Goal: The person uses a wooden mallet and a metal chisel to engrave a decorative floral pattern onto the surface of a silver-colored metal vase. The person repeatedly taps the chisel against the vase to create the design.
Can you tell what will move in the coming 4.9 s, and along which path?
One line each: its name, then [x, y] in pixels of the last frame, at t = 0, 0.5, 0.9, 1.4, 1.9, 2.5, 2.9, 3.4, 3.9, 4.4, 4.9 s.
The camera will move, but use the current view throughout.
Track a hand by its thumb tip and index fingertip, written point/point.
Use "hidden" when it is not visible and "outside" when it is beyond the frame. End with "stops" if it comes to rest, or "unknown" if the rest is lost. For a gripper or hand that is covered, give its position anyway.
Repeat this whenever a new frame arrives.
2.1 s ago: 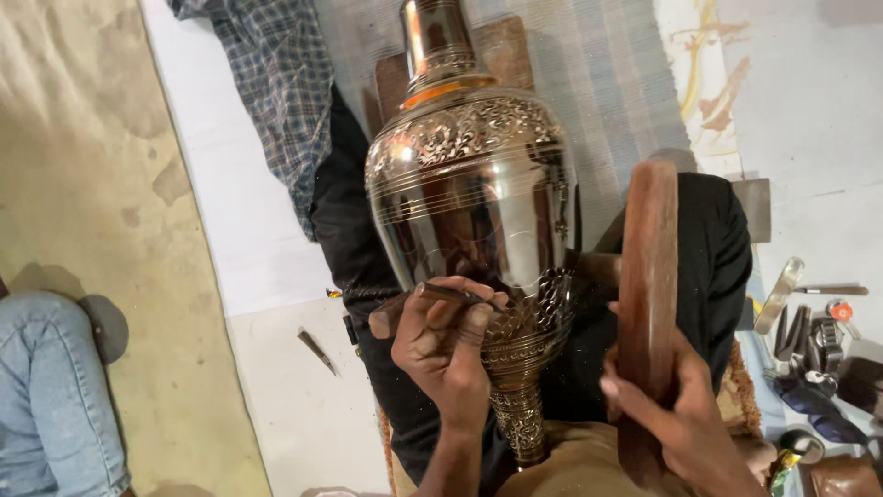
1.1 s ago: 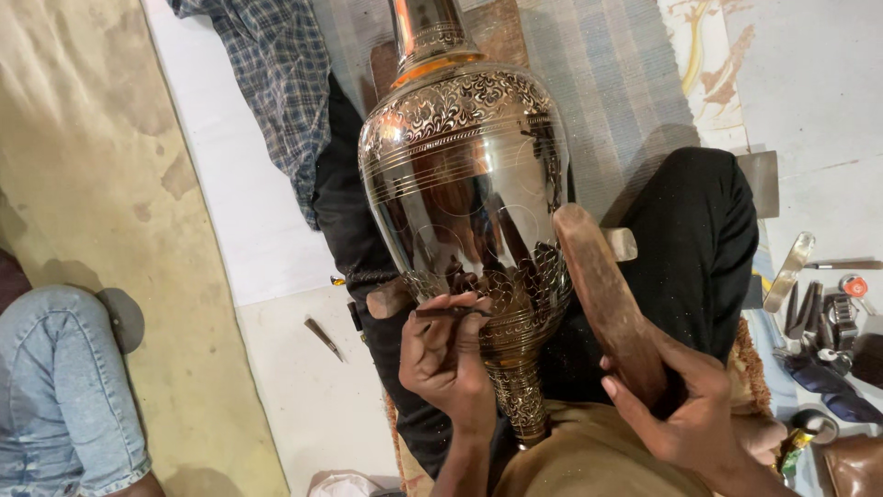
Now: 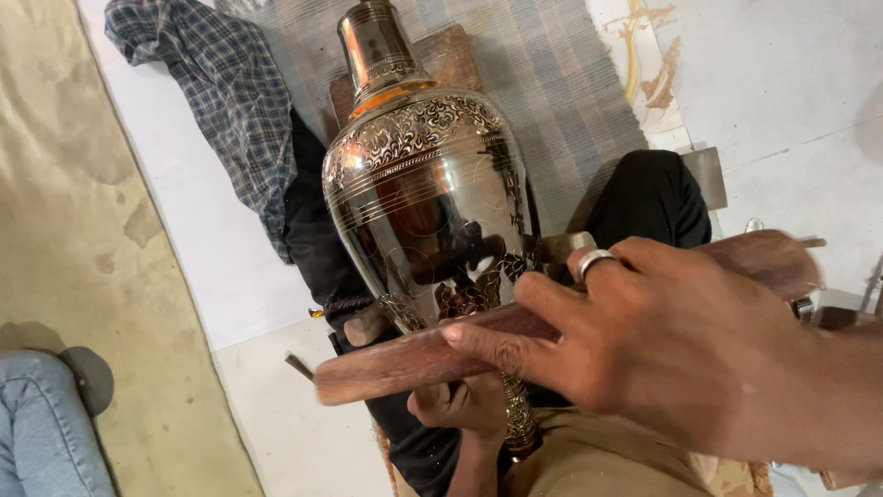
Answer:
flat wooden mallet stick: [552, 320] [595, 311] [541, 332] [546, 294] [637, 307] [641, 320] [608, 312] [630, 227] [584, 282] [614, 313] [597, 320]
small metal engraving chisel: hidden hidden hidden hidden [551, 293] [547, 309] [538, 292] [505, 286] [529, 288] [551, 291] [548, 288]
left hand: [454, 364]/[458, 323] [464, 354]/[442, 322] [500, 346]/[463, 318] [484, 321]/[499, 298] [501, 297]/[558, 283] [498, 298]/[544, 300] [513, 299]/[545, 287] [486, 293]/[504, 268] [498, 312]/[531, 277] [520, 285]/[569, 286] [505, 302]/[556, 290]
right hand: [579, 343]/[479, 326] [552, 363]/[477, 335] [566, 358]/[471, 337] [653, 324]/[600, 264] [632, 375]/[665, 306] [625, 364]/[652, 312] [628, 366]/[651, 304] [652, 294]/[682, 215] [653, 353]/[652, 276] [620, 369]/[647, 317] [624, 360]/[656, 311]

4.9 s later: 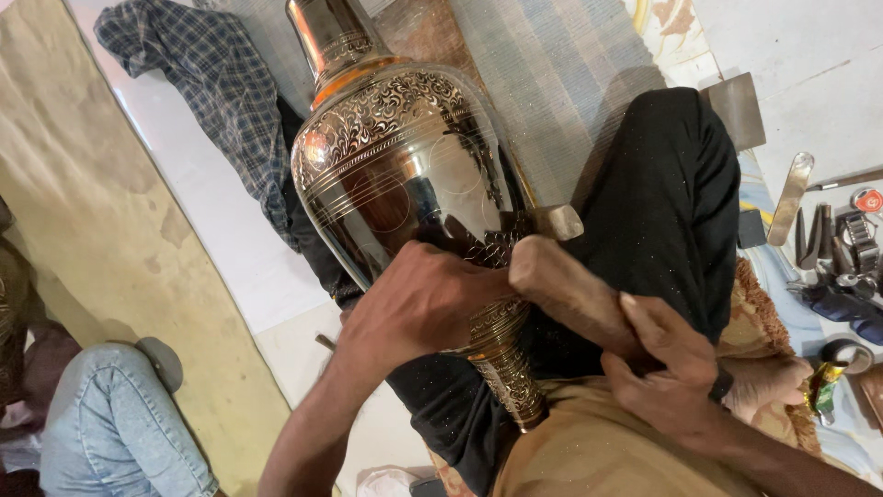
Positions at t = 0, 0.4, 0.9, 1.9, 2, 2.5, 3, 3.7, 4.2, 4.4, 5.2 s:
flat wooden mallet stick: [586, 306] [614, 284] [545, 270] [570, 255] [533, 286] [565, 272] [484, 264] [473, 269] [456, 261] [504, 225] [578, 248]
small metal engraving chisel: [511, 288] [504, 287] [467, 299] [481, 288] [470, 286] [409, 273] [402, 295] hidden hidden hidden hidden
left hand: [469, 303]/[521, 288] [457, 313]/[499, 274] [443, 324]/[467, 288] [450, 320]/[473, 291] [443, 312]/[470, 285] [433, 277]/[421, 264] [416, 291]/[396, 276] [425, 318]/[419, 284] [439, 284]/[438, 267] [437, 283]/[451, 249] [443, 292]/[467, 247]
right hand: [619, 347]/[648, 297] [639, 341]/[673, 266] [610, 337]/[583, 256] [639, 322]/[583, 260] [641, 338]/[593, 273] [600, 348]/[596, 268] [570, 317]/[540, 242] [497, 308]/[403, 275] [606, 266]/[483, 215] [613, 269]/[551, 191] [654, 303]/[630, 227]

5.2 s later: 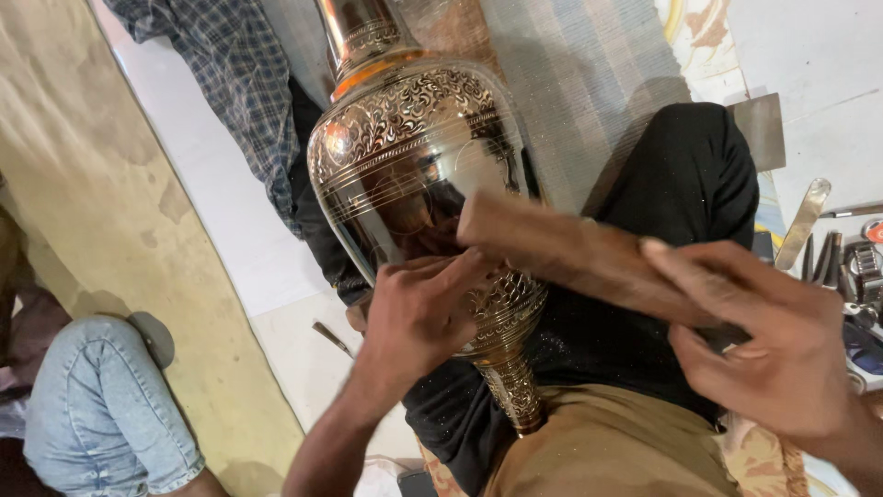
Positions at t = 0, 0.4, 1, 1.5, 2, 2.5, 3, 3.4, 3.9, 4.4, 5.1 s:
flat wooden mallet stick: [600, 265] [586, 254] [619, 301] [631, 275] [597, 235] [470, 250] [409, 271] [443, 262] [593, 248] [741, 264] [488, 217]
small metal engraving chisel: hidden [457, 289] [531, 267] [526, 261] [490, 254] hidden hidden hidden [510, 245] [523, 278] hidden
left hand: [459, 302]/[489, 259] [442, 298]/[454, 253] [473, 257]/[548, 244] [463, 255]/[529, 240] [460, 308]/[476, 244] [454, 306]/[456, 294] [443, 302]/[416, 279] [452, 301]/[443, 266] [460, 264]/[507, 230] [464, 262]/[533, 254] [425, 296]/[425, 256]
right hand: [675, 327]/[658, 250] [700, 317]/[643, 234] [625, 364]/[641, 297] [632, 334]/[658, 281] [686, 311]/[665, 217] [633, 283]/[535, 217] [574, 295]/[448, 223] [589, 287]/[467, 240] [635, 323]/[633, 246] [647, 324]/[682, 293] [658, 257]/[537, 192]

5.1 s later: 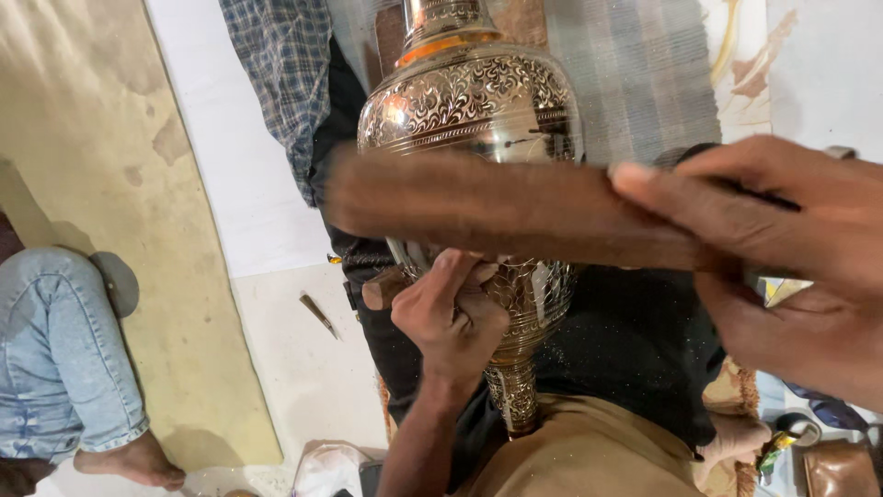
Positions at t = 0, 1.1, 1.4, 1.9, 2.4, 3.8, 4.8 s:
flat wooden mallet stick: [552, 210] [499, 261] [608, 259] [653, 252] [636, 264] [561, 224] [671, 268]
small metal engraving chisel: hidden hidden hidden [564, 254] [510, 247] hidden [554, 238]
left hand: [462, 281]/[476, 239] [485, 290]/[476, 260] [488, 277]/[502, 251] [499, 272]/[549, 246] [481, 259]/[514, 226] [459, 261]/[452, 256] [479, 243]/[567, 216]
right hand: [711, 273]/[620, 191] [637, 295]/[566, 212] [685, 304]/[596, 235] [680, 327]/[714, 252] [698, 334]/[705, 255] [625, 306]/[451, 240] [668, 345]/[696, 272]

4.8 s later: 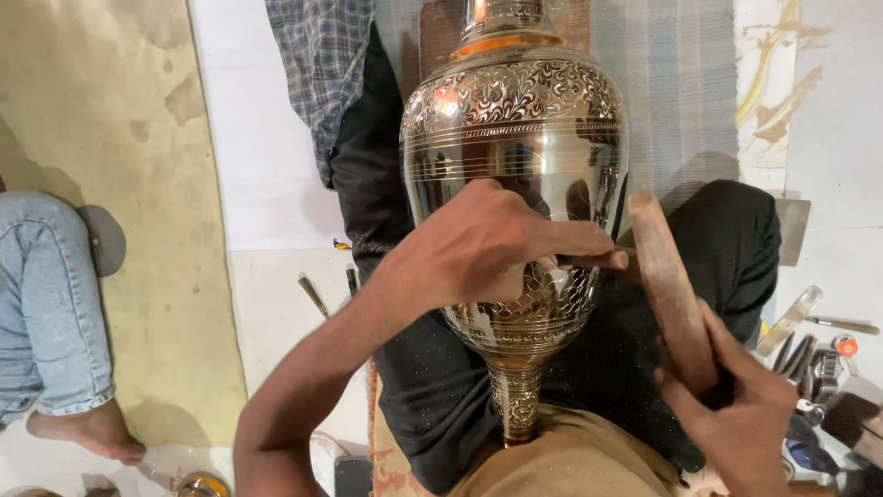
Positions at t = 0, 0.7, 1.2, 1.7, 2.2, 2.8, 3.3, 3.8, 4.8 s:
flat wooden mallet stick: [676, 304] [686, 260] [620, 196] [554, 255] [541, 240] [508, 237] [661, 181] [712, 302] [603, 179]
small metal engraving chisel: [590, 260] [566, 247] [497, 252] hidden hidden hidden [522, 225] [577, 267] [488, 242]
left hand: [511, 255]/[609, 240] [513, 273]/[575, 227] [482, 278]/[486, 231] [485, 283]/[495, 270] [468, 265]/[457, 254] [477, 282]/[473, 255] [486, 261]/[512, 215] [511, 247]/[591, 250] [475, 269]/[474, 229]
right hand: [666, 376]/[699, 310] [745, 349]/[747, 254] [760, 261]/[667, 188] [699, 281]/[556, 225] [666, 277]/[550, 213] [642, 294]/[494, 211] [693, 282]/[690, 181] [683, 378]/[721, 330] [752, 212]/[643, 158]

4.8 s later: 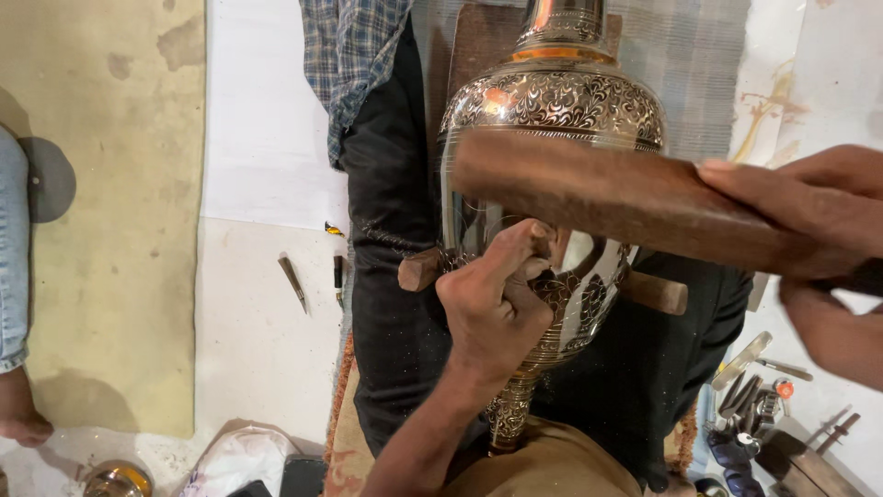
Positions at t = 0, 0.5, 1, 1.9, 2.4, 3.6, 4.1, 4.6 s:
flat wooden mallet stick: [655, 204] [591, 252] [615, 259] [682, 367] [752, 458] [680, 236] [774, 301] [765, 336]
small metal engraving chisel: [538, 242] hidden hidden [626, 303] [613, 331] [531, 256] [545, 260] [623, 292]
left hand: [515, 266]/[529, 226] [510, 283]/[519, 263] [507, 287]/[519, 271] [574, 264]/[639, 296] [583, 289]/[588, 301] [505, 257]/[534, 235] [553, 268]/[585, 237] [574, 279]/[634, 285]
right hand: [787, 263]/[708, 193] [707, 308]/[596, 220] [722, 278]/[596, 234] [634, 423]/[678, 382] [649, 427]/[682, 414] [813, 302]/[741, 230] [706, 363]/[691, 335] [661, 392]/[685, 380]

